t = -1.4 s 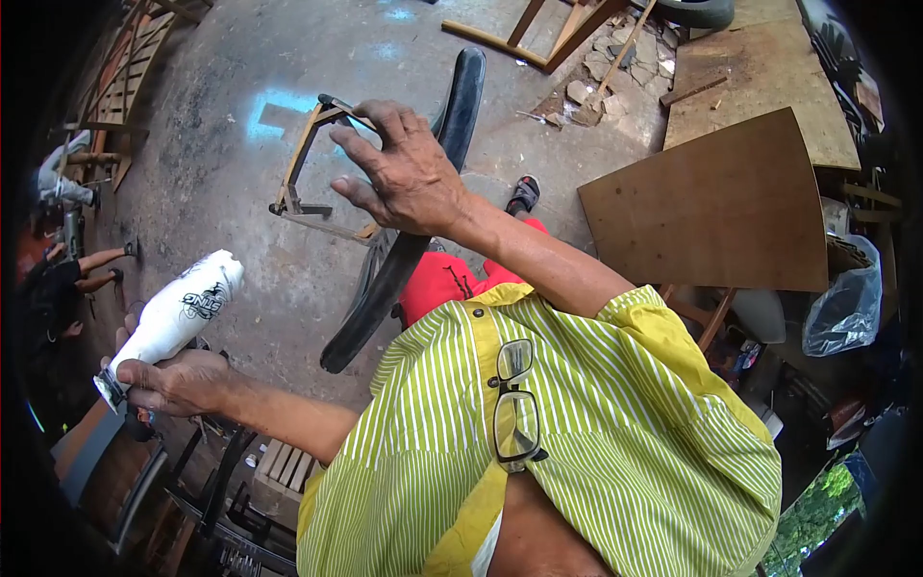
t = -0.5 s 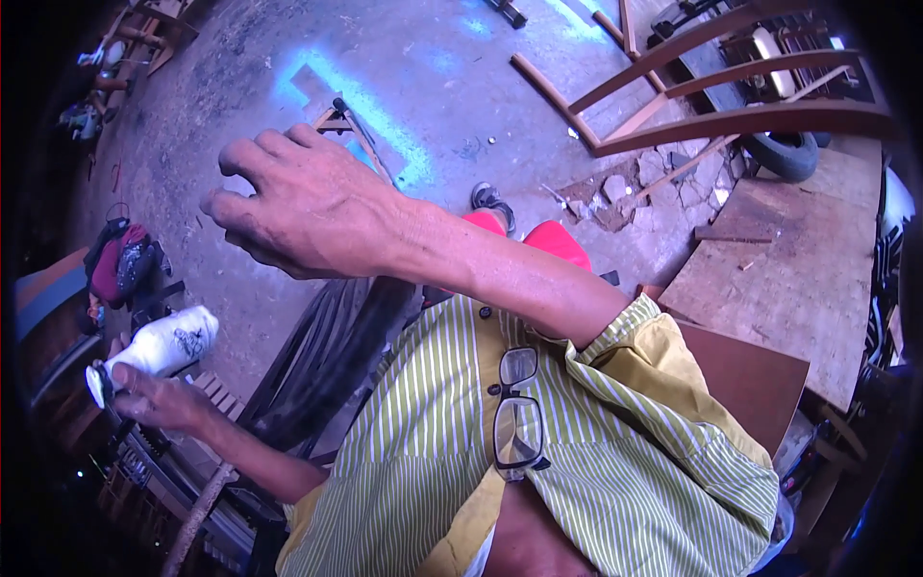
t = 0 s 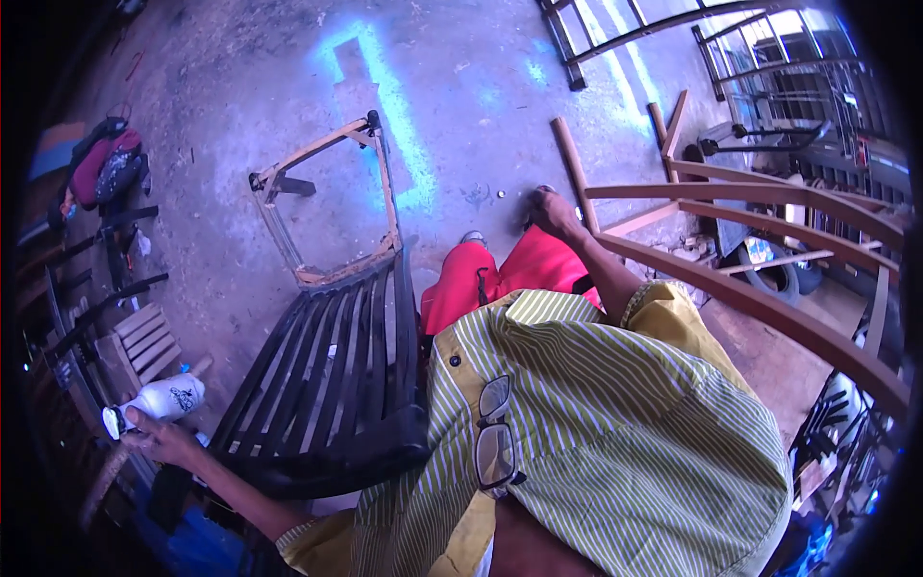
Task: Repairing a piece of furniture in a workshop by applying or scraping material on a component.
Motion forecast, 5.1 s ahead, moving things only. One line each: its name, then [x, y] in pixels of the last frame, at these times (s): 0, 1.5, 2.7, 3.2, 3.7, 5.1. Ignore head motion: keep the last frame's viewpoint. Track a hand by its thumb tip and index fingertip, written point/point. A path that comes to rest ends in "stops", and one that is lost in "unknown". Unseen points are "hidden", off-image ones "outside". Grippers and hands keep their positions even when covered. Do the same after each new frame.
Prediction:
white plastic bottle with wrapped top: [159, 402] [475, 100] [481, 60] [481, 56] [474, 68] [475, 79]
thin brown stick: hidden [518, 75] [480, 19] [475, 22] [467, 34] [470, 54]
left hand: [126, 408]/[124, 411] [482, 93]/[466, 102] [485, 66]/[465, 55] [482, 66]/[465, 48] [477, 72]/[462, 62] [478, 93]/[461, 68]
right hand: [530, 206]/[531, 204] [527, 86]/[529, 85] [502, 16]/[493, 18] [483, 30]/[480, 30] [475, 42]/[471, 39] [477, 69]/[469, 58]

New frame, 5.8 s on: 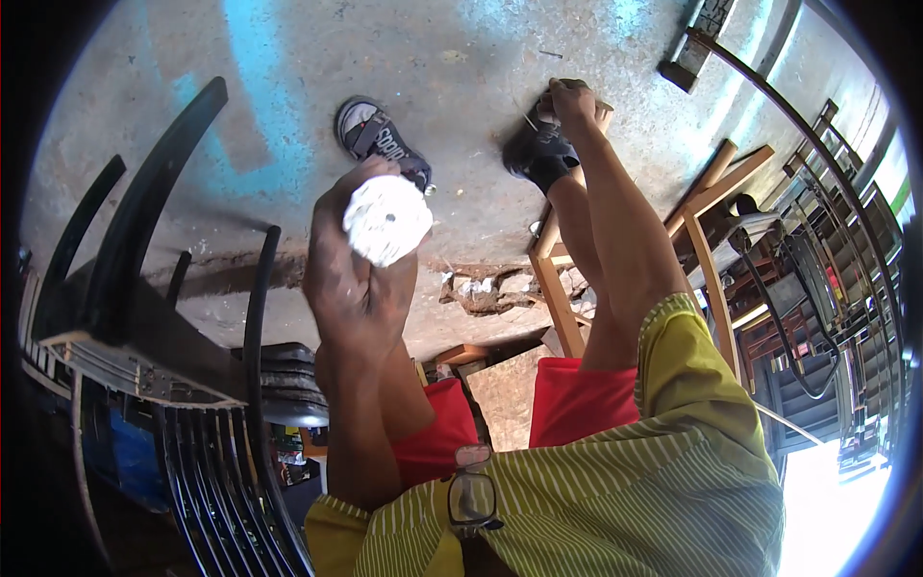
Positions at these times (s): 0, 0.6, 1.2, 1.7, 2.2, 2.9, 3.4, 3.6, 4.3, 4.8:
white plastic bottle with wrapped top: [387, 221] [367, 178] [298, 211] [445, 365] hidden outside outside outside outside outside
long dark screw: [551, 55] [551, 55] hidden hidden hidden outside outside outside stops
left hand: [398, 245]/[362, 166] [386, 183]/[347, 127] [340, 225]/[275, 163] [433, 369]/[396, 308] unknown
right hand: [548, 73]/[551, 85] [568, 56]/[571, 54] [550, 71]/[548, 61] [701, 304]/[752, 278] unknown

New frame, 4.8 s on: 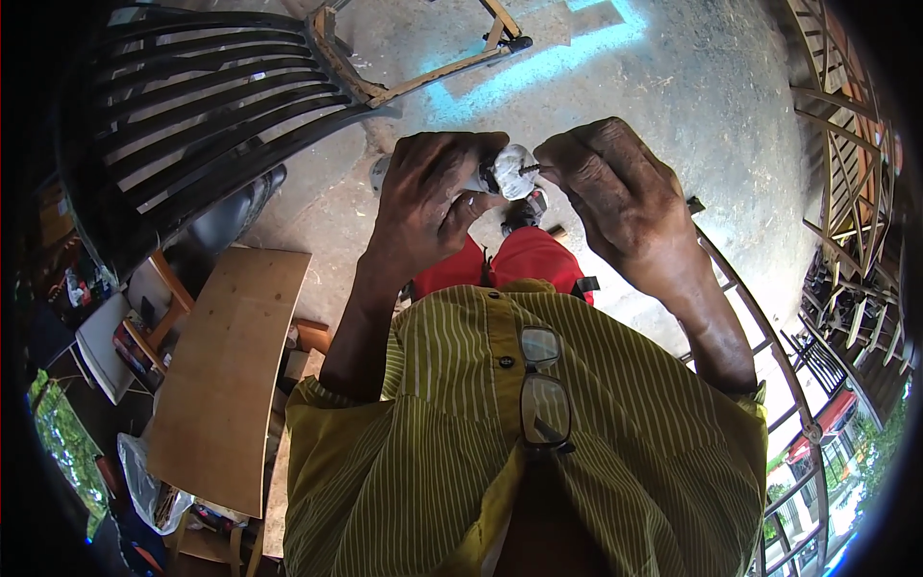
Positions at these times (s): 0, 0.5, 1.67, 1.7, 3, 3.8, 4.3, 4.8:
white plastic bottle with wrapped top: [505, 172] [487, 169] [414, 178] [414, 180] [428, 175] [443, 214] [356, 251] [293, 302]
long dark screw: [532, 169] [509, 165] [442, 151] [436, 155] hidden hidden hidden [285, 286]
left hand: [498, 196]/[496, 137] [486, 198]/[475, 144] [429, 197]/[409, 152] [430, 198]/[409, 153] [453, 200]/[423, 157] [454, 237]/[436, 197] [371, 264]/[340, 223] [320, 298]/[275, 278]
right hand: [564, 182]/[539, 151] [552, 185]/[520, 152] [488, 149]/[454, 124] [483, 152]/[449, 128] [455, 176]/[437, 153] [466, 190]/[456, 181] [379, 229]/[367, 218] [256, 279]/[286, 258]

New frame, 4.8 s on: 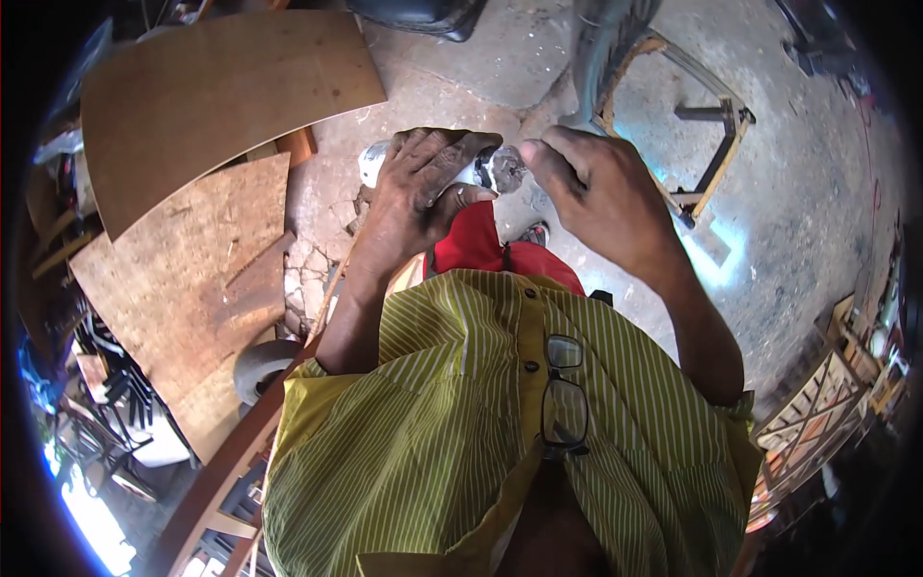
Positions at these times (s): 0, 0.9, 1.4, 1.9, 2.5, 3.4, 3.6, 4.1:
white plastic bottle with wrapped top: [469, 167] [404, 122] [440, 108] [347, 101] [354, 104] [358, 114] [361, 116] [354, 122]
long dark screw: [516, 169] [450, 116] [488, 150] [474, 180] [375, 107] [382, 172] [371, 122] [353, 178]
left hand: [486, 195]/[493, 138] [430, 135]/[423, 87] [470, 142]/[477, 102] [358, 103]/[334, 82] [366, 119]/[349, 83] [369, 132]/[352, 94] [373, 133]/[353, 95] [367, 140]/[351, 103]
right hand: [529, 141]/[533, 153] [474, 126]/[475, 113] [507, 177]/[514, 181] [503, 193]/[505, 180] [412, 120]/[388, 94] [420, 178]/[407, 157] [405, 132]/[381, 106] [389, 183]/[375, 155]

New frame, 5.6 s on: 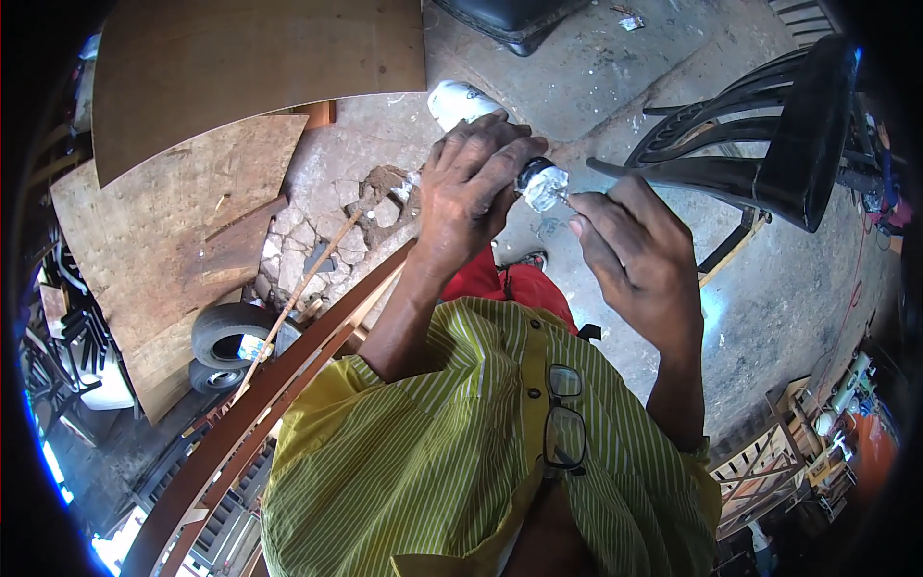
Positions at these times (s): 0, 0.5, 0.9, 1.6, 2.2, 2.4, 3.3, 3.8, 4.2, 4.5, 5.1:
white plastic bottle with wrapped top: [498, 141] [402, 77] outside hidden hidden outside hidden hidden hidden hidden hidden
long dark screw: [564, 196] [523, 99] outside outside [666, 2] [703, 10] [762, 30] outside outside outside outside
left hand: [512, 178]/[535, 146] [415, 84]/[392, 61] [396, 2]/outside unknown
right hand: [577, 232]/[575, 206] [556, 117]/[547, 84] outside outside [685, 11]/[684, 14] [722, 32]/[720, 30] [776, 39]/[771, 37] [740, 3]/[736, 1] outside/[760, 3] outside outside

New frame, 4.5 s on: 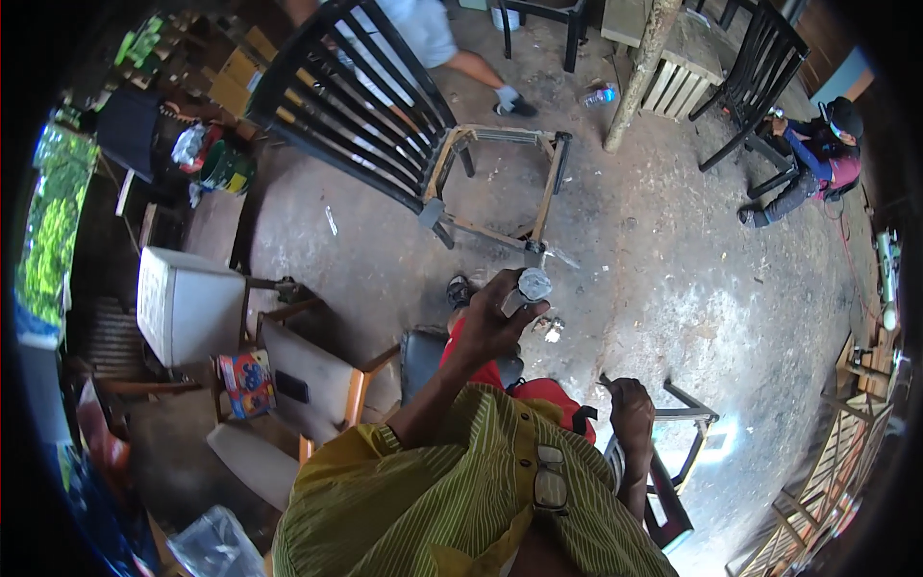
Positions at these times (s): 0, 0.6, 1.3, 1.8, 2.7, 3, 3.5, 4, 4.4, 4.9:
white plastic bottle with wrapped top: [528, 291] [509, 229] [545, 289] [547, 297] [544, 292] [532, 284] [534, 294] [526, 301] [528, 286] [529, 286]
long dark screw: [603, 381] [624, 360] [599, 324] [587, 308] hidden hidden [571, 299] [577, 285] hidden hidden
left hand: [546, 308]/[534, 281] [519, 247]/[514, 222] [546, 305]/[547, 284] [546, 310]/[551, 288] [544, 304]/[546, 285] [536, 297]/[533, 279] [534, 309]/[534, 290] [526, 313]/[525, 294] [527, 300]/[526, 281] [523, 301]/[524, 283]
right hand: [619, 391]/[617, 391] [637, 361]/[636, 360] [547, 334]/[547, 337] [593, 311]/[594, 311] [597, 284]/[597, 282] [594, 286]/[593, 285] [577, 299]/[576, 292] [585, 284]/[586, 282] [580, 271]/[590, 277] [582, 268]/[589, 274]

